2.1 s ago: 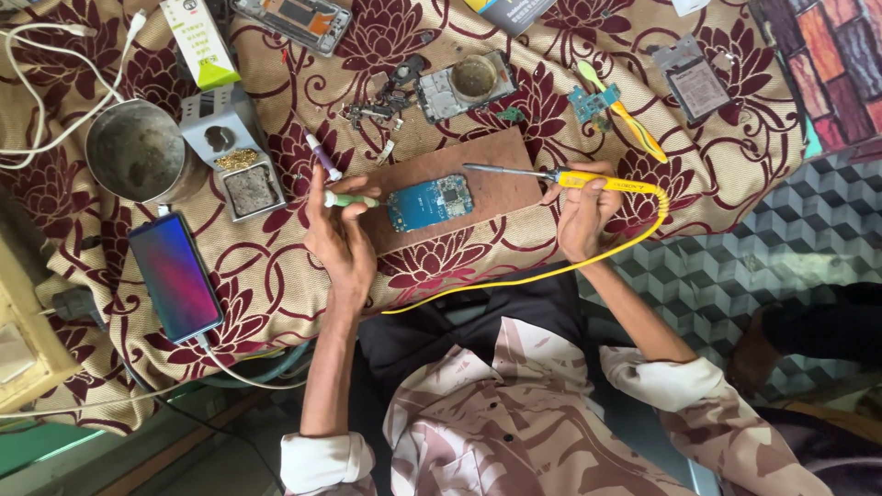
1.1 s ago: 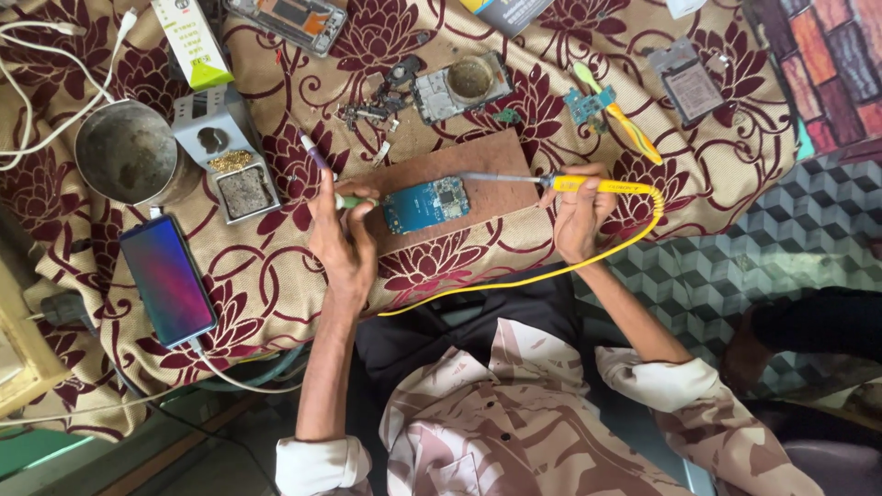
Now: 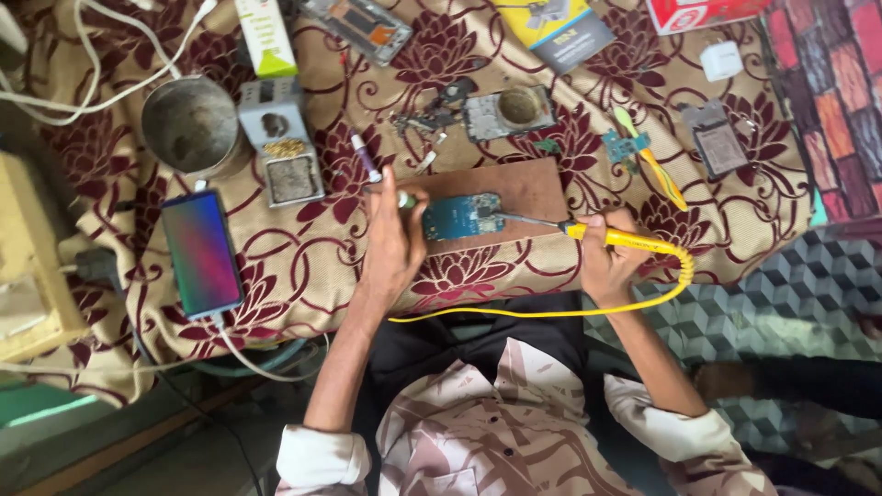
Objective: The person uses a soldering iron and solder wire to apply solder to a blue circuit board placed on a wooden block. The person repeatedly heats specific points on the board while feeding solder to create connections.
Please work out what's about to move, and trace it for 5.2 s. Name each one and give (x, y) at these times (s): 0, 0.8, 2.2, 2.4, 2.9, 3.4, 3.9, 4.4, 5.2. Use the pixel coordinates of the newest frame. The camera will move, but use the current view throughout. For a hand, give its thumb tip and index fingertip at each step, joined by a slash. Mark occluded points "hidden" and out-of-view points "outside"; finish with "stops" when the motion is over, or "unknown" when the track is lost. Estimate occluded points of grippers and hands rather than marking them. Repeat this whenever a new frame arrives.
yellow soldering iron: (582, 231) (576, 203) (583, 220) (577, 220) (583, 215) (586, 130) (586, 137) (594, 204) (576, 215)
left hand: (419, 207)/(387, 171) (410, 202)/(377, 162) (401, 210)/(369, 176) (399, 213)/(369, 175) (396, 209)/(369, 174) (401, 196)/(374, 155) (405, 194)/(376, 156) (396, 200)/(370, 158) (400, 200)/(372, 167)
right hand: (596, 219)/(593, 227) (562, 191)/(569, 201) (597, 209)/(583, 218) (589, 207)/(580, 219) (601, 207)/(585, 209) (582, 122)/(575, 129) (581, 130)/(577, 128) (612, 203)/(597, 196) (585, 212)/(574, 205)

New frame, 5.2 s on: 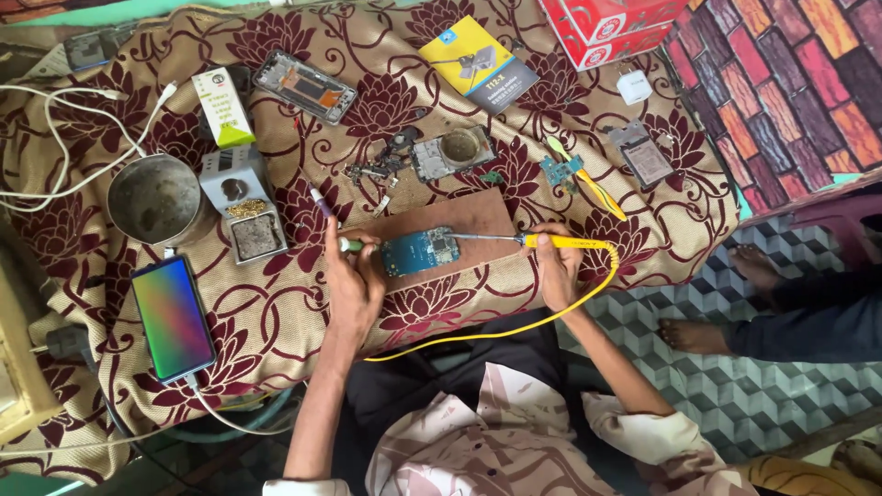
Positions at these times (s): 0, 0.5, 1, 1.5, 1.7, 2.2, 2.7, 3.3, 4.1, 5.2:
yellow soldering iron: (535, 241) (536, 242) (539, 244) (536, 240) (529, 232) (508, 214) (553, 201) (530, 154) (541, 212) (534, 240)
green-handled small screwdriver: (354, 245) (357, 245) (360, 247) (365, 247) (372, 248) (376, 251) (366, 239) (363, 230) (351, 230) (351, 241)
left hand: (366, 248)/(334, 221) (369, 247)/(338, 220) (372, 250)/(341, 221) (378, 252)/(346, 221) (383, 251)/(353, 223) (382, 254)/(353, 220) (374, 247)/(340, 213) (371, 248)/(337, 207) (365, 242)/(326, 203) (367, 247)/(323, 214)
right hand: (541, 237)/(531, 232) (543, 237)/(532, 234) (546, 238)/(537, 238) (535, 232)/(539, 245) (521, 224)/(534, 238) (485, 212)/(500, 222) (555, 200)/(550, 208) (516, 149)/(516, 149) (557, 210)/(546, 205) (536, 232)/(529, 243)

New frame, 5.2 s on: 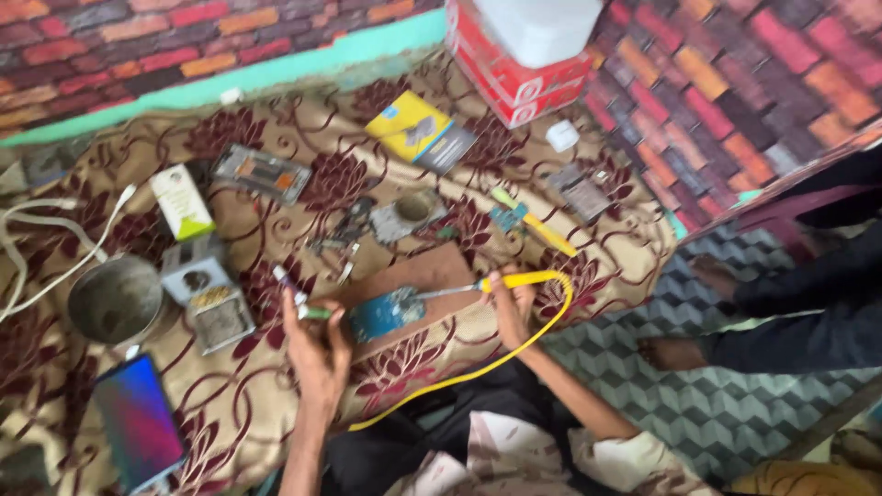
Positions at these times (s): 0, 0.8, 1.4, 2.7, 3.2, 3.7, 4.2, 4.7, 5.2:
yellow soldering iron: (496, 284) (498, 293) (481, 298) (481, 261) (466, 213) (497, 225) (507, 269) (496, 282) (500, 287)
left hand: (334, 315)/(286, 290) (339, 324)/(294, 304) (346, 322)/(303, 297) (339, 306)/(304, 278) (346, 305)/(306, 277) (342, 307)/(300, 279) (340, 306)/(302, 278) (343, 312)/(304, 290) (347, 313)/(308, 292)
right hand: (497, 276)/(493, 287) (499, 286)/(493, 296) (468, 295)/(481, 300) (473, 252)/(478, 261) (458, 209)/(460, 212) (492, 223)/(489, 218) (520, 258)/(505, 264) (507, 276)/(495, 278) (505, 278)/(501, 285)

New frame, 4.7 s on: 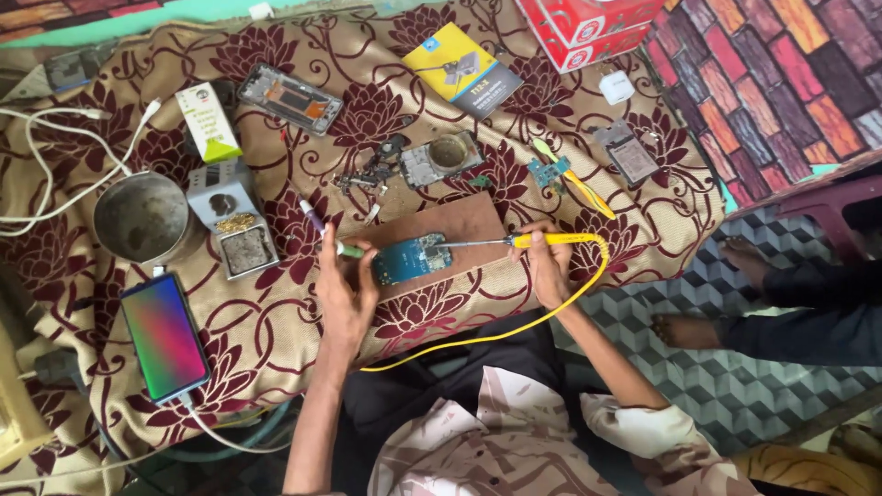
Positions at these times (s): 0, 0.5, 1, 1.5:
yellow soldering iron: (524, 240) (527, 246) (507, 229) (491, 210)
right hand: (536, 234)/(522, 235) (534, 236)/(528, 244) (493, 221)/(508, 233) (469, 211)/(484, 217)

